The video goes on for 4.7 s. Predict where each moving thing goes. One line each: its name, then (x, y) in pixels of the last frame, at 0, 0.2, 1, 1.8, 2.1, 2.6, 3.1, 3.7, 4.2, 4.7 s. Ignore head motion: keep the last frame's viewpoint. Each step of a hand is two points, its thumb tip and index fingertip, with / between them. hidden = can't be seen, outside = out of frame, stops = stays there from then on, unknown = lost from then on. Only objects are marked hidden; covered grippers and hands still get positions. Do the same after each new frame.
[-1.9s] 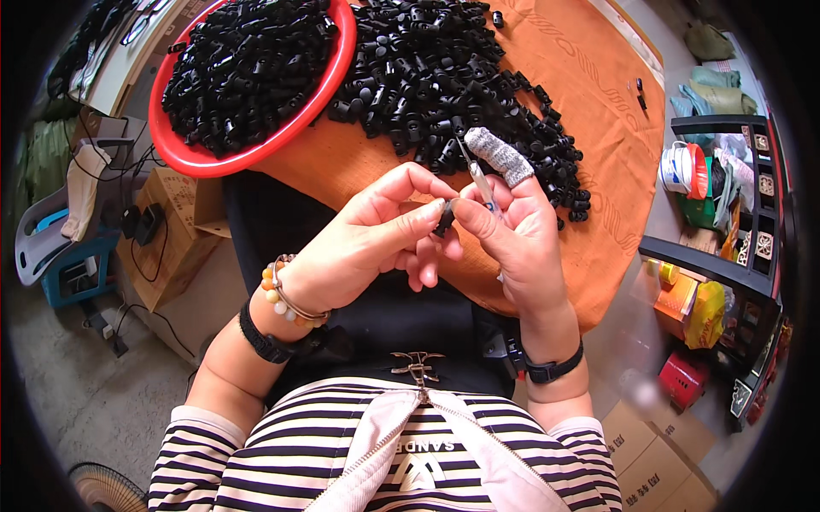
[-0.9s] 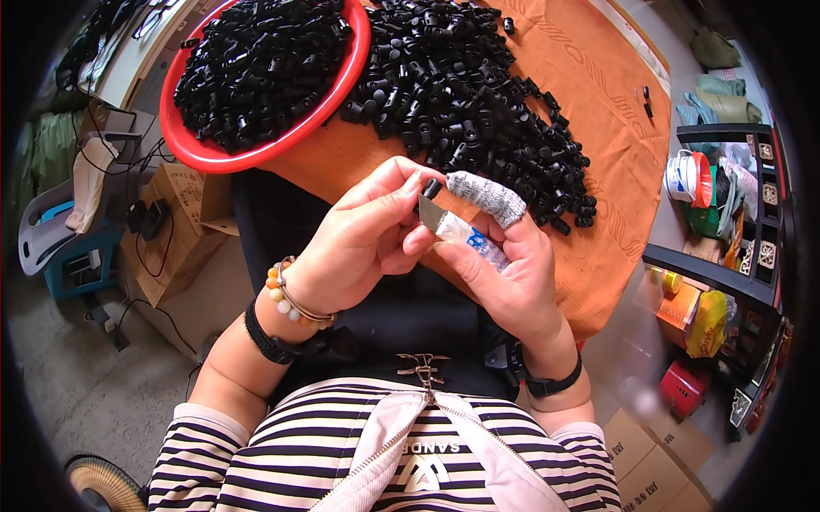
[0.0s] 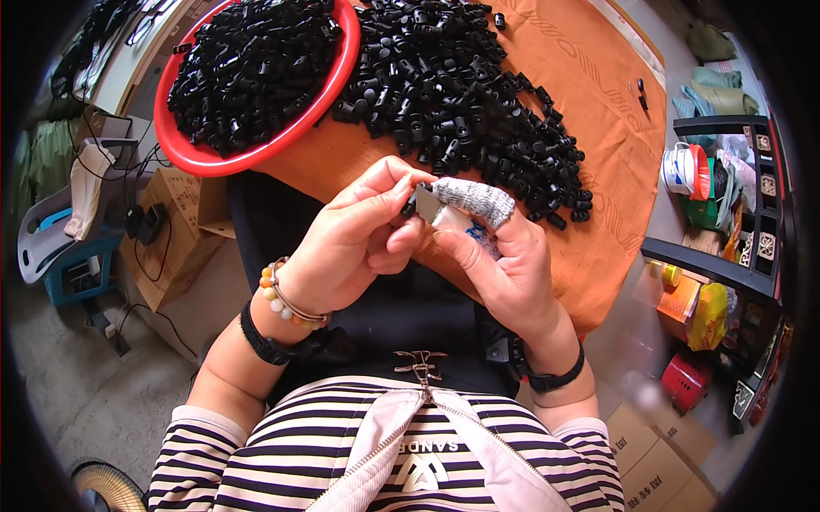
small knife with tape-wrapped handle: (451, 220) (453, 230) (449, 231) (455, 187) (478, 160) (556, 180) (567, 204) (550, 215) (550, 230) (500, 219)
small black plastic part: (413, 204) (422, 195) (421, 194) (430, 207) (404, 191) hidden hidden hidden hidden hidden
small black plastic part: hidden hidden hidden hidden hidden hidden hidden hidden (517, 226) (456, 214)
left hand: (398, 184)/(425, 184) (408, 181)/(429, 183) (404, 179)/(426, 181) (414, 191)/(440, 194) (389, 174)/(417, 166) (176, 103)/(195, 75) (300, 130)/(324, 107) (435, 210)/(447, 202) (453, 220)/(460, 209) (448, 196)/(472, 209)
right hand: (445, 239)/(447, 190) (447, 243)/(453, 188) (444, 245)/(451, 191) (448, 207)/(460, 145) (465, 182)/(479, 127) (534, 190)/(546, 151) (540, 214)/(568, 181) (531, 223)/(560, 201) (519, 244)/(553, 197) (464, 239)/(483, 176)

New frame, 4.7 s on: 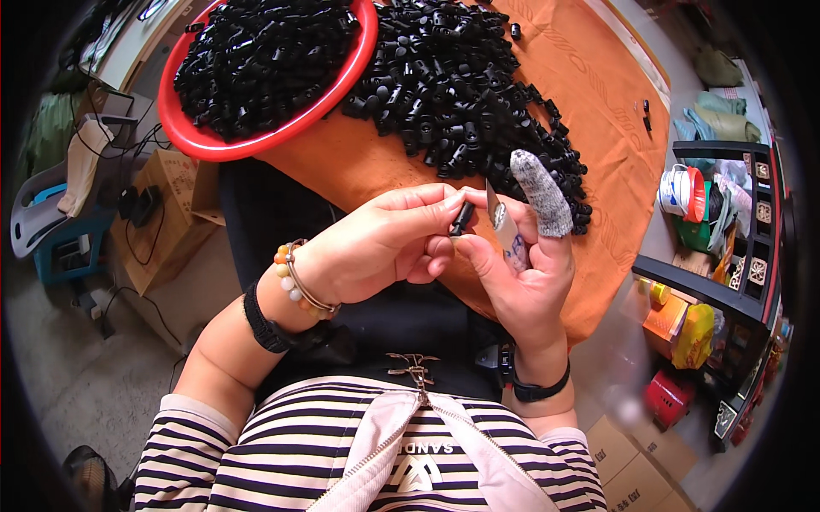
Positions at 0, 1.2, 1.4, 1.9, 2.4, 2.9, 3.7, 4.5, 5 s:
small knife with tape-wrapped handle: (505, 227) (457, 237) (456, 240) (462, 236) (456, 243) (454, 242) (455, 243) (479, 197) (500, 182)
small black plastic part: (461, 218) (432, 205) (431, 208) (423, 221) (433, 207) (426, 207) (428, 207) (429, 212) (385, 172)
left hand: (454, 199)/(476, 214) (421, 183)/(427, 192) (423, 187)/(425, 198) (423, 195)/(430, 208) (423, 184)/(428, 194) (419, 186)/(422, 191) (419, 184)/(428, 187) (423, 189)/(433, 196) (370, 147)/(393, 151)
right hand: (467, 243)/(491, 182) (449, 251)/(461, 198) (448, 257)/(459, 204) (451, 256)/(462, 207) (445, 259)/(461, 202) (449, 257)/(453, 205) (448, 257)/(460, 197) (477, 217)/(488, 159) (475, 199)/(504, 141)

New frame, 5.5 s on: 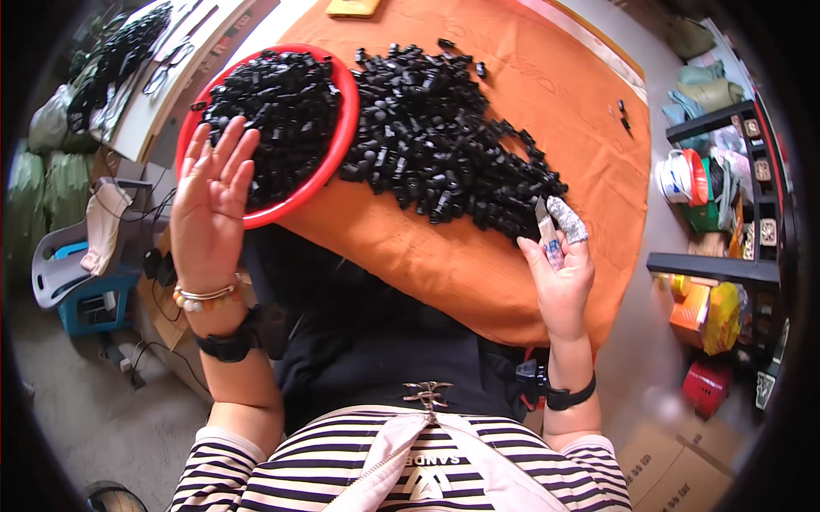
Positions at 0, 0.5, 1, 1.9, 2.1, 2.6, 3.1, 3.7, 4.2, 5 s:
small knife with tape-wrapped handle: (547, 232) (541, 245) (515, 258) (478, 229) (469, 220) (460, 212) (443, 246) (442, 267) (446, 260) (451, 254)
small black plastic part: hidden hidden (494, 258) (441, 266) (437, 261) (435, 251) (412, 238) (418, 239) (411, 251) (414, 248)
left hand: (206, 154)/(213, 125) (356, 205)/(367, 190) (443, 261)/(455, 255) (428, 253)/(442, 249) (427, 253)/(442, 247) (423, 245)/(438, 233) (399, 225)/(414, 221) (403, 227)/(417, 223) (401, 233)/(411, 225) (401, 236)/(419, 232)
right hand: (527, 243)/(552, 206) (522, 251)/(554, 215) (495, 273)/(513, 248) (458, 256)/(478, 187) (450, 239)/(468, 182) (441, 227)/(463, 172) (453, 254)/(454, 206) (440, 280)/(440, 232) (444, 278)/(441, 235) (453, 270)/(449, 226)

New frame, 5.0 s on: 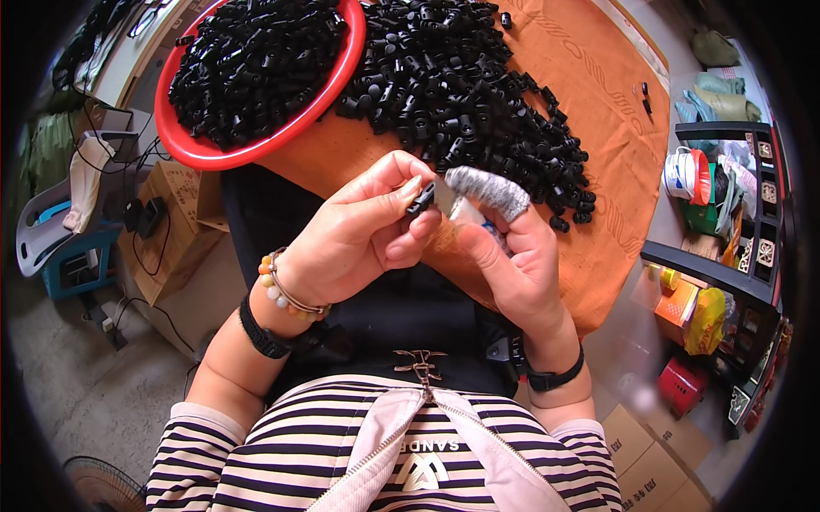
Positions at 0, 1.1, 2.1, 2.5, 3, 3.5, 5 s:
small knife with tape-wrapped handle: (464, 211) (559, 176) (523, 205) (494, 205) (441, 223) (436, 231) (436, 238)
small black plastic part: hidden (503, 201) (483, 206) (431, 194) (406, 189) (410, 196) (403, 206)
left hand: (408, 184)/(430, 182) (202, 66)/(221, 34) (449, 210)/(460, 197) (416, 168)/(437, 183) (396, 163)/(411, 166) (401, 167)/(411, 174) (395, 175)/(404, 185)
right hand: (466, 230)/(463, 179) (556, 191)/(546, 155) (489, 220)/(521, 174) (464, 223)/(478, 167) (438, 237)/(443, 183) (434, 242)/(438, 190) (435, 248)/(431, 203)

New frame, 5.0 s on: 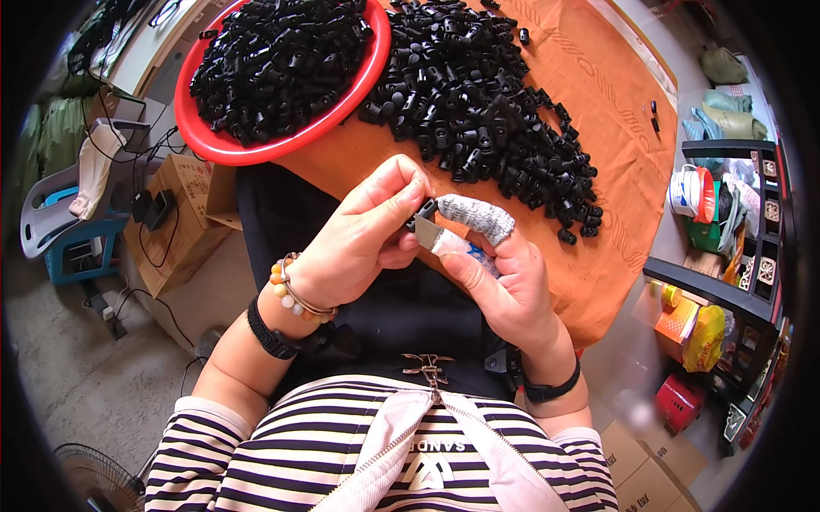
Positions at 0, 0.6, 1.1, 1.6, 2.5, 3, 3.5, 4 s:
small knife with tape-wrapped handle: (451, 244) (452, 247) (456, 242) (452, 245) (457, 191) (533, 197) (602, 237) (566, 240)
small black plastic part: (422, 212) (423, 215) (422, 217) (422, 213) (425, 221) (310, 78) hidden hidden
small black plastic part: (566, 237) (566, 237) (566, 237) (566, 237) (566, 237) (566, 237) (566, 237) (547, 239)
left hand: (415, 182)/(423, 192) (420, 182)/(429, 196) (422, 184)/(432, 198) (415, 181)/(424, 191) (422, 181)/(431, 197) (284, 80)/(311, 63) (290, 100)/(322, 72) (450, 206)/(461, 194)
right hand: (450, 254)/(448, 210) (448, 261)/(454, 203) (453, 258)/(454, 211) (451, 255)/(451, 205) (448, 209)/(468, 147) (516, 205)/(535, 159) (586, 232)/(615, 205) (539, 247)/(578, 207)

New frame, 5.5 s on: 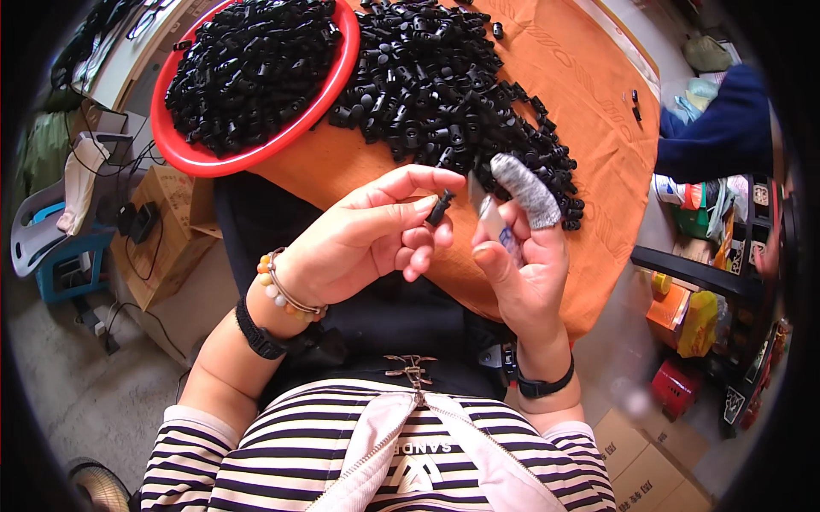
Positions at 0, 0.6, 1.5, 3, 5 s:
small knife with tape-wrapped handle: (492, 219) (458, 241) (453, 240) (483, 207) (613, 217)
left hand: (426, 198)/(455, 184) (417, 200)/(445, 185) (409, 206)/(440, 193) (412, 201)/(442, 180) (303, 123)/(316, 104)
right hand: (476, 252)/(509, 166) (449, 263)/(456, 208) (448, 256)/(448, 213) (485, 223)/(473, 181) (589, 208)/(616, 184)

